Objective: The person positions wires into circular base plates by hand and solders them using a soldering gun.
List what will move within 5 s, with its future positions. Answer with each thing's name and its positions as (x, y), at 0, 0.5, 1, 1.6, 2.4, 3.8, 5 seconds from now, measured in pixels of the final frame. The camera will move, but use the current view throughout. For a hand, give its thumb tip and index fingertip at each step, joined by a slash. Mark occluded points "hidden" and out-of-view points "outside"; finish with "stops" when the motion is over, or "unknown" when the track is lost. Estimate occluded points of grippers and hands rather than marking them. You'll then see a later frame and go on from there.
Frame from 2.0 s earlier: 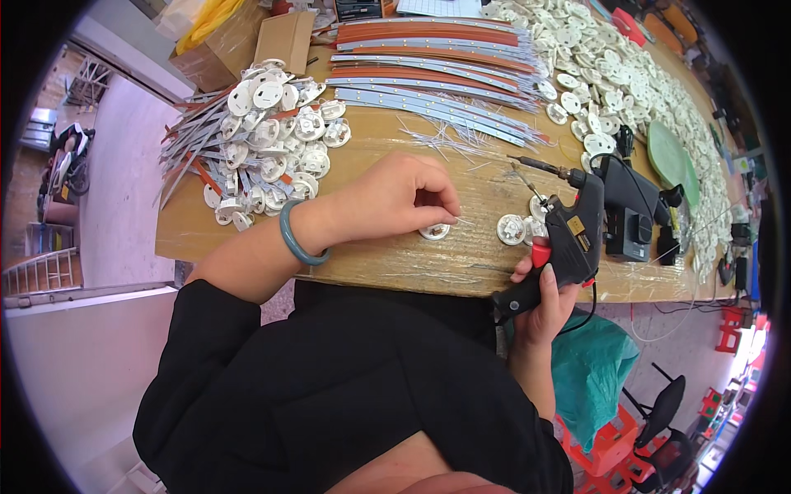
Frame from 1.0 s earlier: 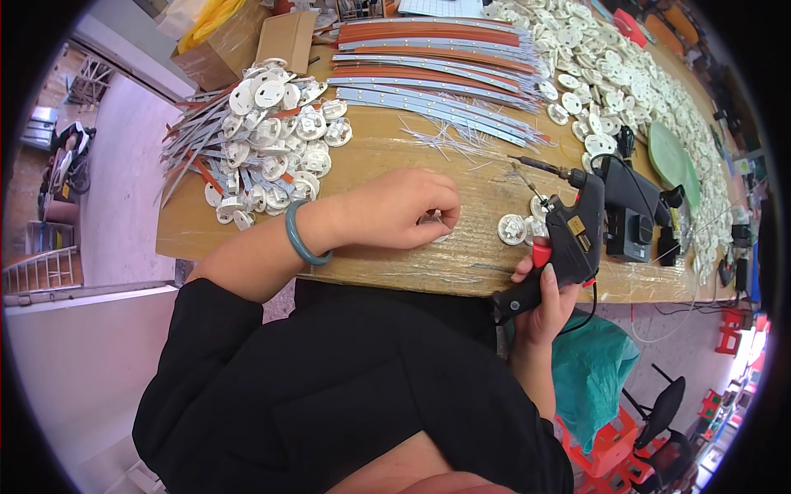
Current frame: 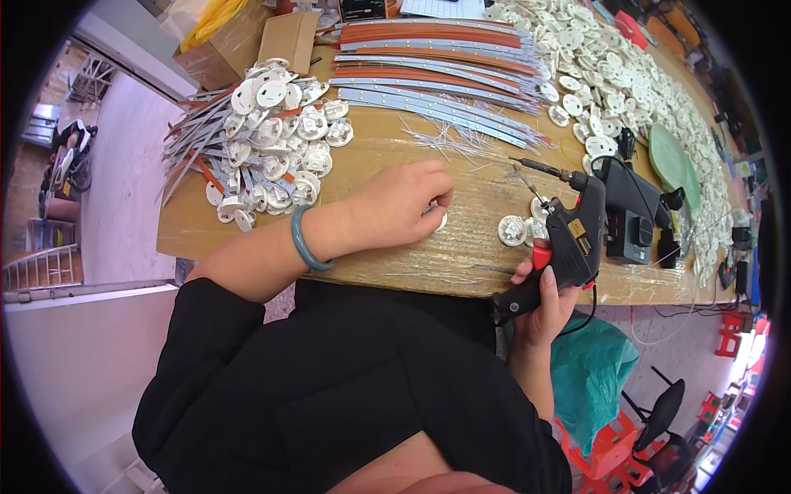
black soldering gun: (575, 241) (575, 241) (575, 240) (574, 239) (570, 220) (565, 218) (517, 253)
short thin white wire: hidden hidden hidden hidden hidden (436, 190) (425, 205)
left hand: (438, 212)/(438, 207) (439, 213)/(438, 208) (439, 212)/(439, 206) (439, 210)/(439, 205) (416, 210)/(411, 202) (417, 228)/(415, 222) (425, 207)/(421, 200)
right hand: (545, 270)/(553, 243) (546, 270)/(550, 242) (544, 270)/(553, 243) (545, 269)/(554, 241) (544, 252)/(551, 223) (545, 256)/(546, 224) (497, 289)/(514, 261)

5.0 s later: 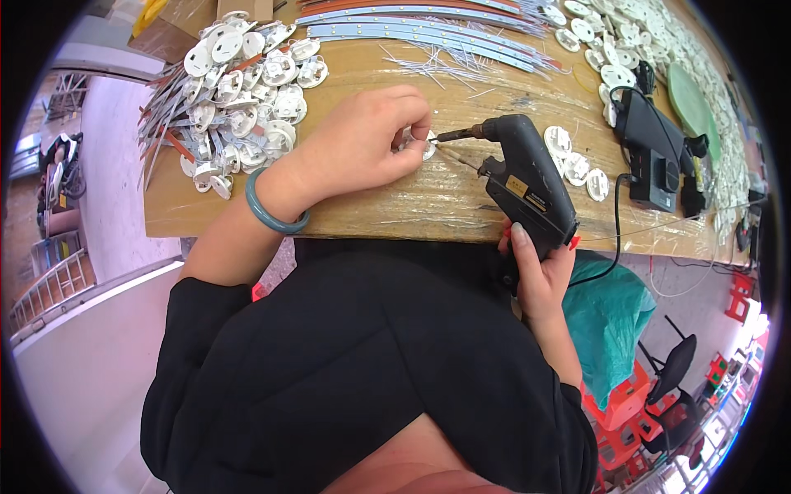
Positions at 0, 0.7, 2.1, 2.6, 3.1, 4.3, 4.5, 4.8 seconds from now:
black soldering gun: (531, 191) (541, 192) (658, 201) (657, 203) (657, 198) (654, 191) stops
white circular base plate: (421, 144) (422, 145) (538, 200) stops
white circular base plate: (567, 41) (567, 41) (567, 41) (588, 41) (557, 66) (435, 147) stops
left hand: (419, 141)/(413, 134) (417, 142)/(412, 137) (574, 88)/(581, 78) (568, 50)/(577, 51) (550, 80)/(557, 60) outside outside outside
right hand: (510, 233)/(528, 200) (516, 232)/(530, 199) (640, 232)/(633, 195) (638, 233)/(630, 195) stops

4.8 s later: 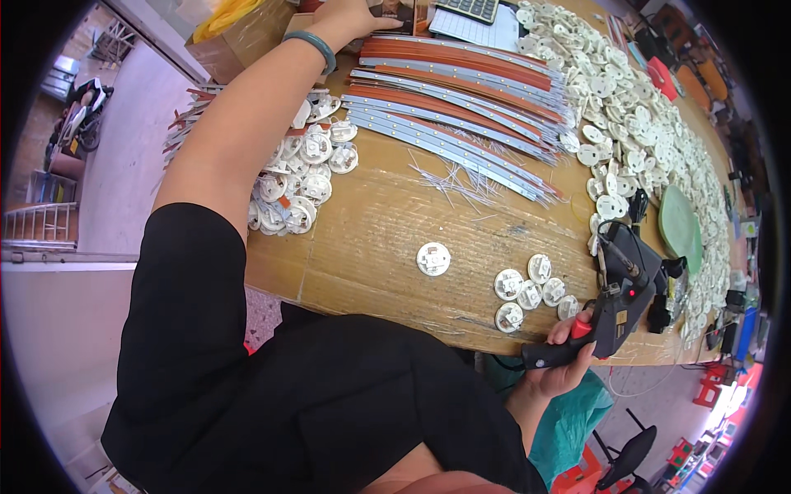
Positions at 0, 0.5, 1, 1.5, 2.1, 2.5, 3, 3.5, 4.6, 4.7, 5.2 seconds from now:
black soldering gun: (617, 316) (615, 316) (617, 313) (617, 310) (617, 308) (613, 309) (611, 313) (549, 316) (527, 319) (528, 313) (509, 314)
white circular base plate: (433, 259) (433, 259) (433, 259) (420, 259) (419, 255) (421, 258) (423, 263) (426, 267) (412, 258) stops
short thin white wire: hidden hidden hidden hidden (466, 182) hidden hidden hidden (430, 243) (435, 248) (429, 251)
left hand: (402, 31)/(379, 11) (438, 116)/(441, 103) (451, 189)/(447, 178) (418, 256)/(439, 254) (457, 176)/(448, 166) (429, 300)/(435, 291) (409, 276)/(408, 272) (417, 276)/(418, 268) (416, 241)/(415, 235) (423, 247)/(420, 240) (416, 248)/(410, 243)
right hand: (596, 349)/(590, 316) (592, 345)/(588, 314) (594, 342)/(587, 310) (593, 340)/(587, 308) (592, 336)/(590, 308) (589, 338)/(594, 311) (587, 338)/(591, 310) (518, 350)/(529, 316) (497, 349)/(503, 322) (498, 347)/(505, 320) (478, 345)/(499, 319)

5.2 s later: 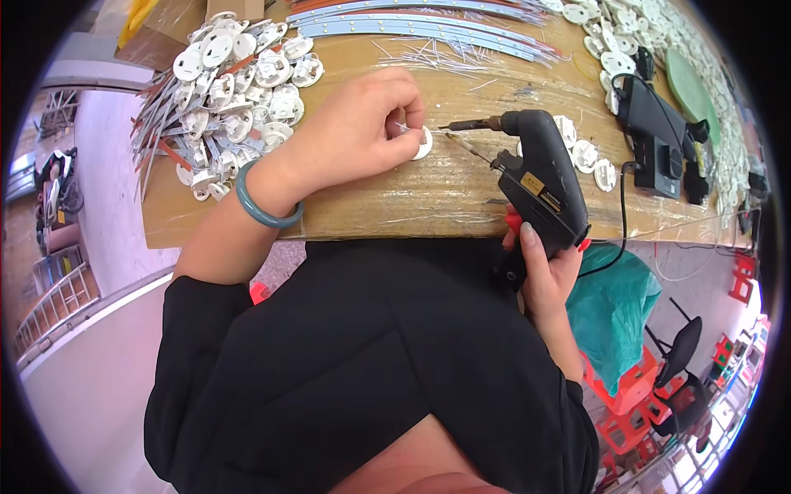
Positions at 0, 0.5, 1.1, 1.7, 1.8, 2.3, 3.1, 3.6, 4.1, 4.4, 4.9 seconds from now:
black soldering gun: (544, 188) (529, 182) (523, 181) (539, 176) (540, 176) (546, 175) (553, 176) (554, 179) (556, 178) (552, 178) (547, 194)
white circular base plate: (417, 142) (419, 141) (419, 141) (418, 141) (418, 141) (414, 140) (408, 130) (387, 132) (399, 161) stops
left hand: (415, 133)/(407, 129) (410, 133)/(407, 127) (410, 134)/(405, 127) (411, 134)/(406, 127) (410, 134)/(405, 127) (410, 148)/(413, 121) (404, 131)/(401, 123) (379, 134)/(377, 129) (391, 174)/(389, 169) (392, 180)/(395, 172) (397, 181)/(396, 174)
right hand: (519, 231)/(534, 196) (507, 230)/(525, 194) (502, 231)/(521, 193) (514, 224)/(534, 190) (514, 224)/(534, 190) (517, 222)/(535, 190) (529, 223)/(526, 193) (527, 216)/(534, 187) (531, 218)/(530, 194) (532, 217)/(526, 194) (523, 240)/(537, 197)

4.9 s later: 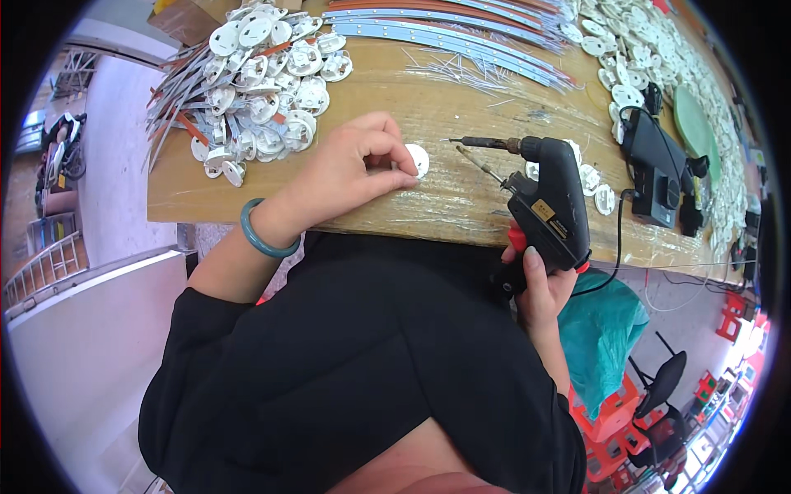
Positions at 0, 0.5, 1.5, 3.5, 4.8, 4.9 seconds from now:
black soldering gun: (549, 210) (548, 207) (543, 220) (525, 222) (539, 219) (542, 214)
right hand: (523, 252)/(539, 213) (529, 249)/(538, 211) (517, 264)/(537, 226) (507, 262)/(529, 230) (512, 261)/(535, 224) (516, 256)/(537, 221)

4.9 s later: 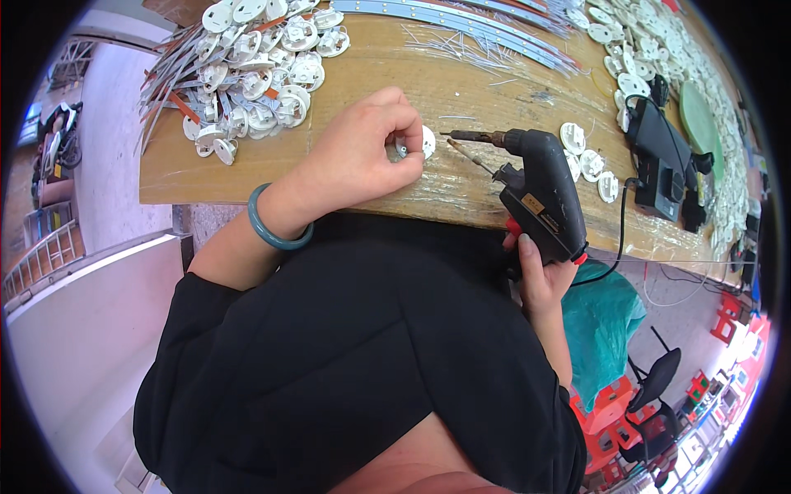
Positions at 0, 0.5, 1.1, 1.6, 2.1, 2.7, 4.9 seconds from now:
black soldering gun: (544, 200) (588, 109) (496, 13) (626, 135) (597, 174) (542, 208) (552, 203)
left hand: (416, 159)/(405, 152) (511, 286)/(516, 228) (476, 196)/(482, 164) (544, 271)/(537, 209) (425, 167)/(419, 140) (417, 158)/(417, 151) (413, 155)/(414, 151)
right hand: (516, 242)/(539, 207) (567, 210)/(601, 129) unknown

